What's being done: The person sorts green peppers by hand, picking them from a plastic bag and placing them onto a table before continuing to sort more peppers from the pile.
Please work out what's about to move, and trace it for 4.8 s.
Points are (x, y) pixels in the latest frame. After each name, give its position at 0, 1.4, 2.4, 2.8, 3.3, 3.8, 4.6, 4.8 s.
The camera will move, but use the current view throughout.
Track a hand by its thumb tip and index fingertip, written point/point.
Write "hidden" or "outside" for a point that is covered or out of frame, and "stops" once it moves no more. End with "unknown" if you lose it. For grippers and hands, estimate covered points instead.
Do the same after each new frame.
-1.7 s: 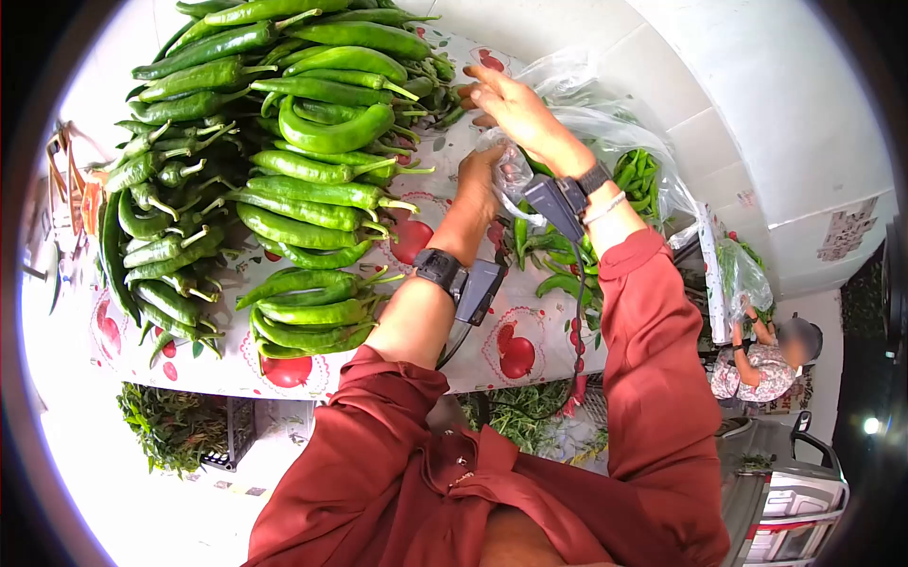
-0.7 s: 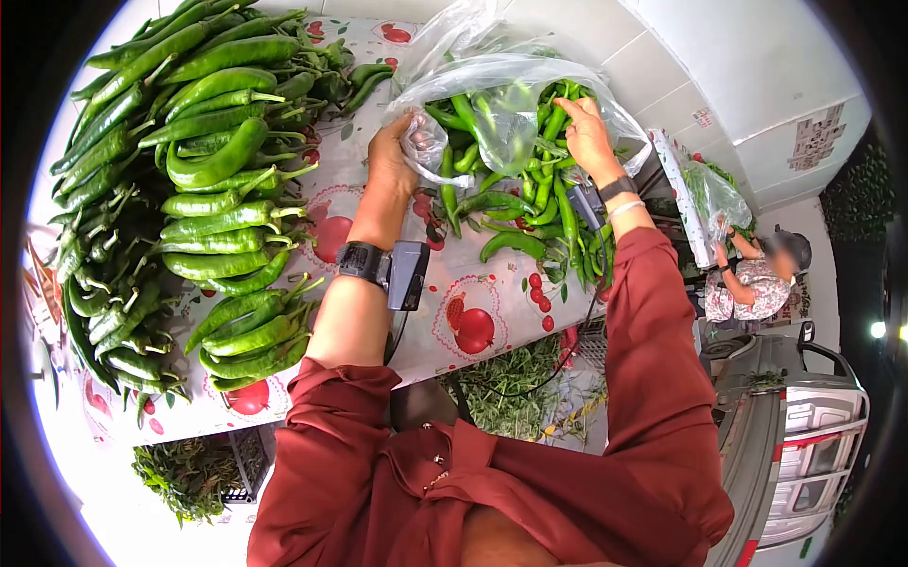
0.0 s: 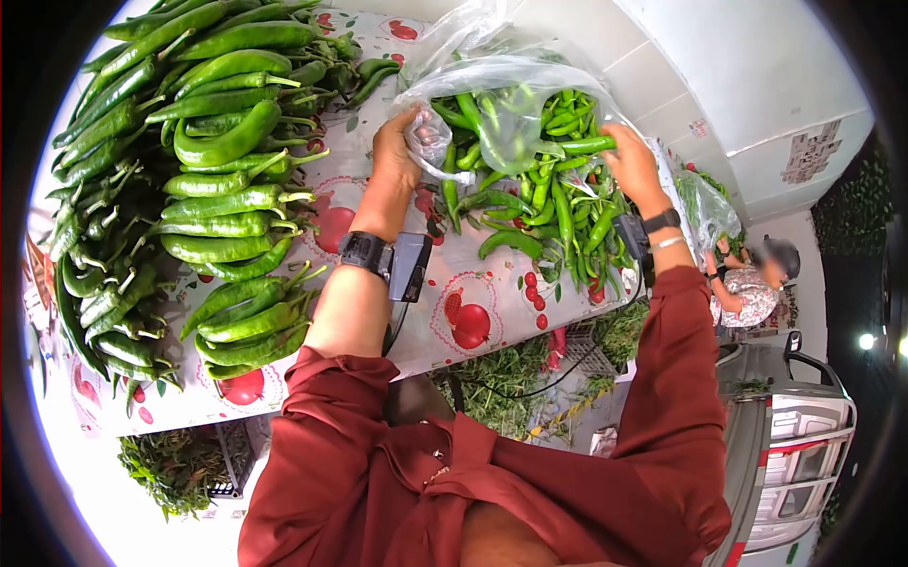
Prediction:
clear plastic bag: (511, 85) (520, 80) (510, 83) (515, 76) (536, 71) (530, 76) (510, 83) (512, 83)
green pepper: (585, 146) (436, 95) (460, 147) (430, 114) (419, 55) (354, 59) hidden hidden
left hand: (414, 106)/(420, 106) (438, 105)/(455, 106) (436, 102)/(438, 100) (440, 102)/(451, 111) (419, 106)/(427, 108) (420, 106)/(422, 113) (408, 102)/(414, 104) (406, 102)/(416, 105)
right hand: (605, 153)/(603, 132) (464, 113)/(455, 127) (489, 150)/(467, 180) (460, 126)/(454, 150) (428, 63)/(427, 79) (369, 77)/(360, 70) (548, 122)/(543, 134) (520, 121)/(527, 137)

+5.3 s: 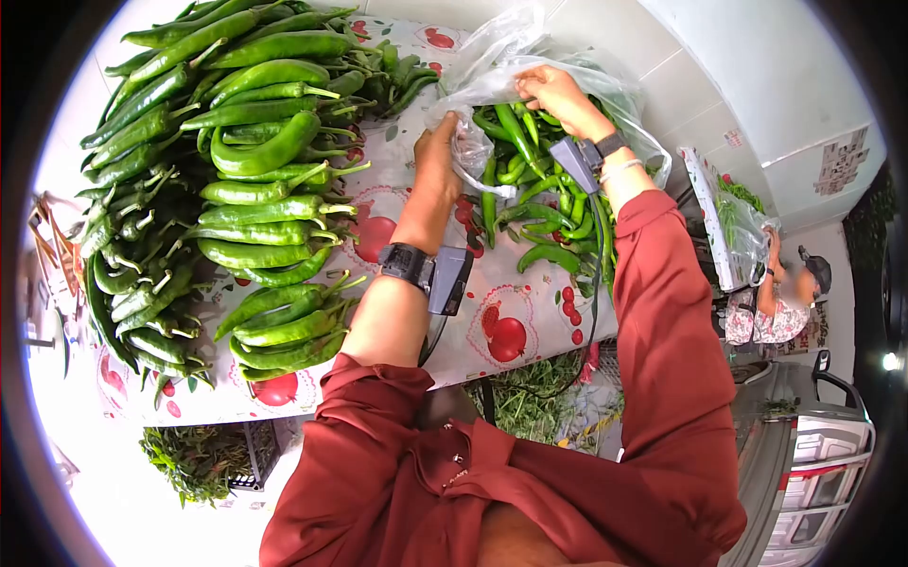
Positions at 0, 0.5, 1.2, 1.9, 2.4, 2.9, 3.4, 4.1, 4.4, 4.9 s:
clear plastic bag: (536, 74) (539, 84) (548, 88) (539, 76) (548, 91) (539, 84) (564, 75) (544, 85) (539, 79) (539, 78)
slender green pepper: (490, 198) (490, 198) (484, 194) (540, 88) (441, 109) (488, 158) (399, 37) hidden hidden hidden
left hand: (452, 113)/(458, 116) (443, 114)/(451, 118) (440, 114)/(448, 117) (447, 112)/(454, 112) (468, 115)/(481, 120) (450, 116)/(454, 116) (456, 119)/(461, 117) (442, 114)/(449, 118) stops
right hand: (521, 82)/(513, 76) (509, 143)/(504, 136) (519, 181)/(507, 164) (577, 117)/(574, 102) (479, 139)/(483, 120) (550, 178)/(552, 168) (431, 43)/(423, 46) (573, 140)/(569, 149) (554, 130)/(542, 111) (505, 134)/(498, 103)

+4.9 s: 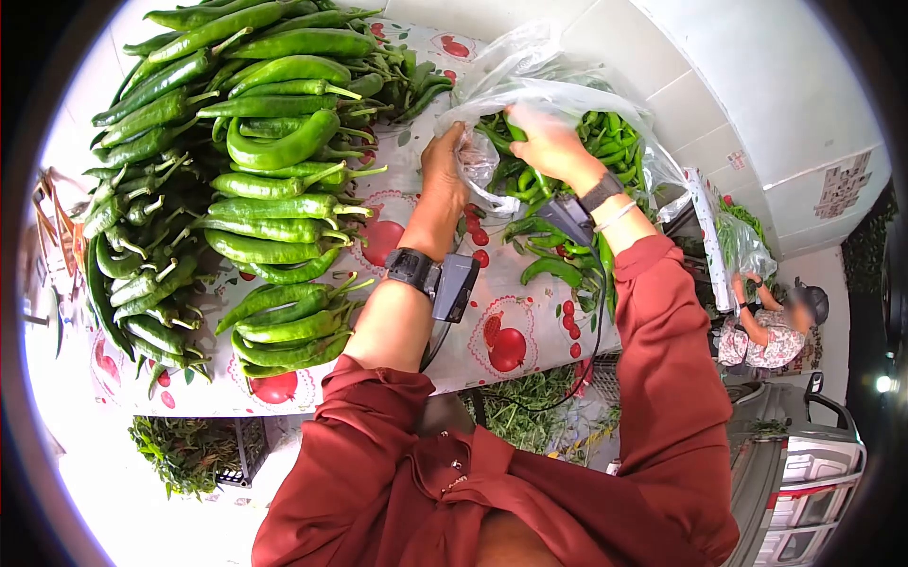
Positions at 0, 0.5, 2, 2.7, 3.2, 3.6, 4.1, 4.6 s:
long green pepper: (528, 153) (565, 177) (510, 173) (542, 202) (544, 192) (538, 178) (541, 167) (543, 173)
left hand: (456, 122)/(463, 126) (459, 124)/(463, 125) (482, 126)/(488, 131) (471, 126)/(472, 124) (488, 132)/(492, 130) stops
right hand: (516, 147)/(512, 115) (582, 166)/(565, 145) (537, 209)/(529, 174) (564, 254)/(561, 220) (564, 241)/(566, 200) (558, 231)/(561, 193) (558, 212)/(543, 209) (546, 216)/(543, 214)

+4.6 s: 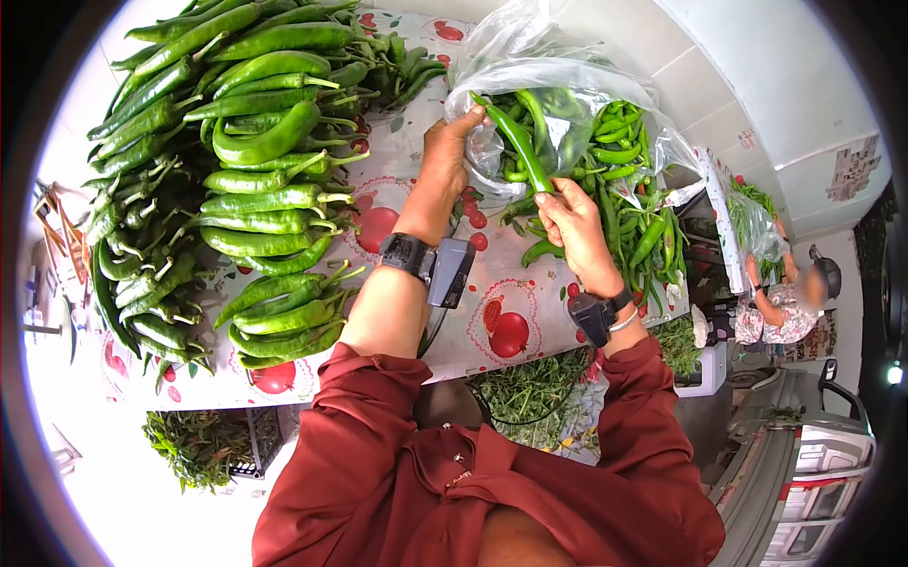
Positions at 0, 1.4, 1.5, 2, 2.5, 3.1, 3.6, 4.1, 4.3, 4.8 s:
clear plastic bag: (553, 82) (554, 81) (552, 80) (555, 80) (554, 81) (561, 69) (574, 70) (576, 74) (555, 71) (550, 79)
long green pepper: (521, 145) (529, 160) (539, 163) (566, 165) (567, 180) (487, 70) (385, 24) hidden hidden hidden
left hand: (481, 108)/(480, 109) (474, 112)/(479, 108) (474, 109)/(480, 106) (479, 105)/(481, 104) (473, 107)/(477, 105) (469, 107)/(472, 109) (468, 116)/(473, 115) (469, 108)/(471, 111) (461, 104)/(465, 103) (457, 103)/(461, 102)
right hand: (543, 195)/(540, 193) (578, 189)/(557, 213) (588, 190)/(568, 216) (616, 184)/(596, 206) (617, 206)/(609, 211) (537, 90)/(534, 104) (403, 25)/(401, 36) (451, 31)/(438, 37) (523, 81)/(508, 90) (510, 139)/(509, 121)

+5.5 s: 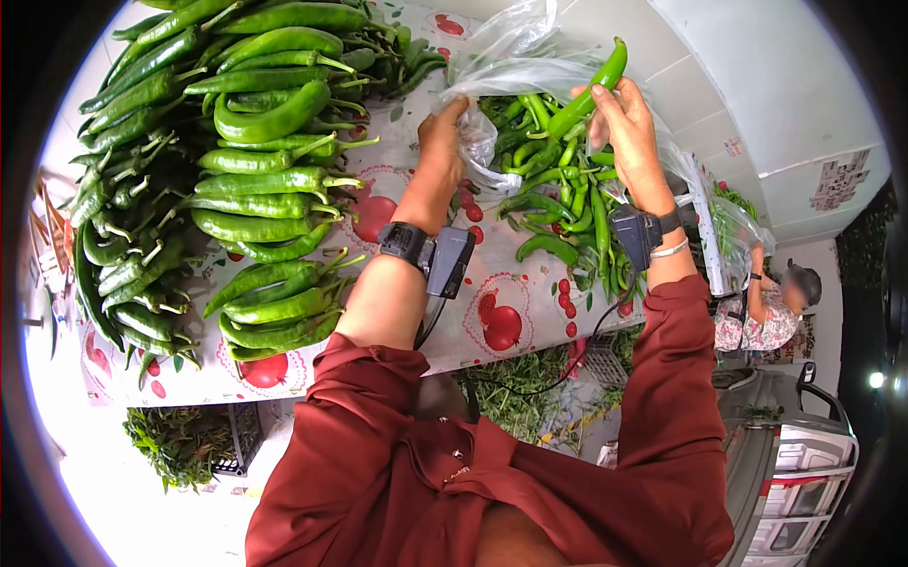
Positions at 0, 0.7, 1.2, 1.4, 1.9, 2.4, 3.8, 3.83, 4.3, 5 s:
clear plastic bag: (542, 77) (559, 77) (565, 82) (560, 79) (566, 81) (566, 85) (580, 98) (582, 94) (581, 98) (564, 97)
curved green pepper: (590, 94) (485, 103) (488, 111) (489, 110) (489, 108) (473, 104) (633, 244) (638, 246) (694, 249) (658, 226)
left hand: (461, 97)/(466, 97) (496, 106)/(494, 106) (482, 98)/(493, 105) (477, 96)/(486, 101) (480, 95)/(487, 104) (493, 104)/(498, 107) (466, 102)/(472, 105) stops
right hand: (592, 92)/(590, 89) (518, 98)/(512, 87) (514, 151)/(517, 142) (532, 120)/(541, 111) (505, 147)/(515, 123) (522, 129)/(513, 143) (649, 301)/(629, 289) (654, 304)/(635, 292) (689, 289)/(685, 280) (663, 258)/(671, 250)

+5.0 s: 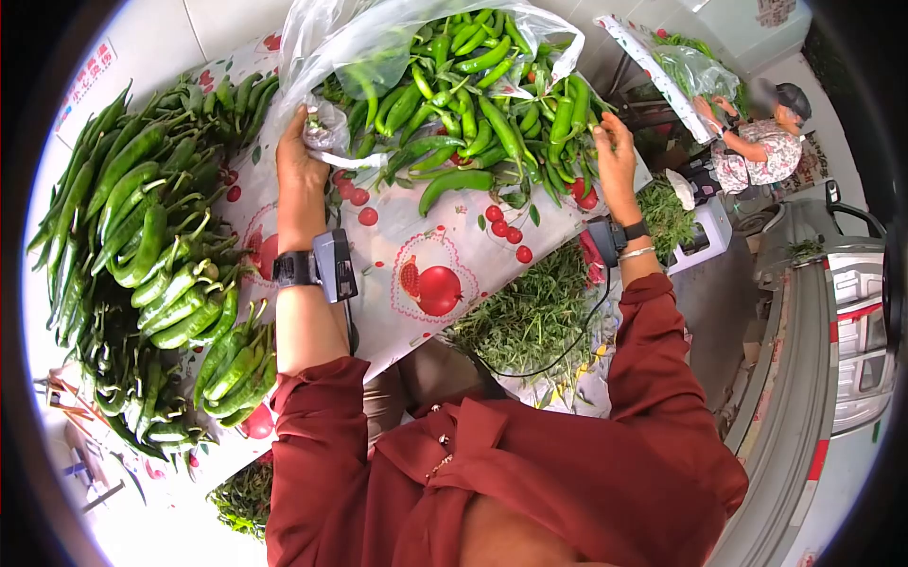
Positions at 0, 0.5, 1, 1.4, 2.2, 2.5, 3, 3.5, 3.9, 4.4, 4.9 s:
clear plastic bag: (390, 35) (311, 110) (318, 98) (333, 75) (329, 61) (341, 69) (362, 46) (400, 28) (401, 26) (392, 22) (393, 23)
right hand: (598, 130)/(605, 117) (601, 171)/(596, 170) (604, 173)/(599, 179) (605, 174)/(600, 178) (605, 176)/(603, 179) (606, 174)/(603, 179) (602, 172)/(597, 175) stops

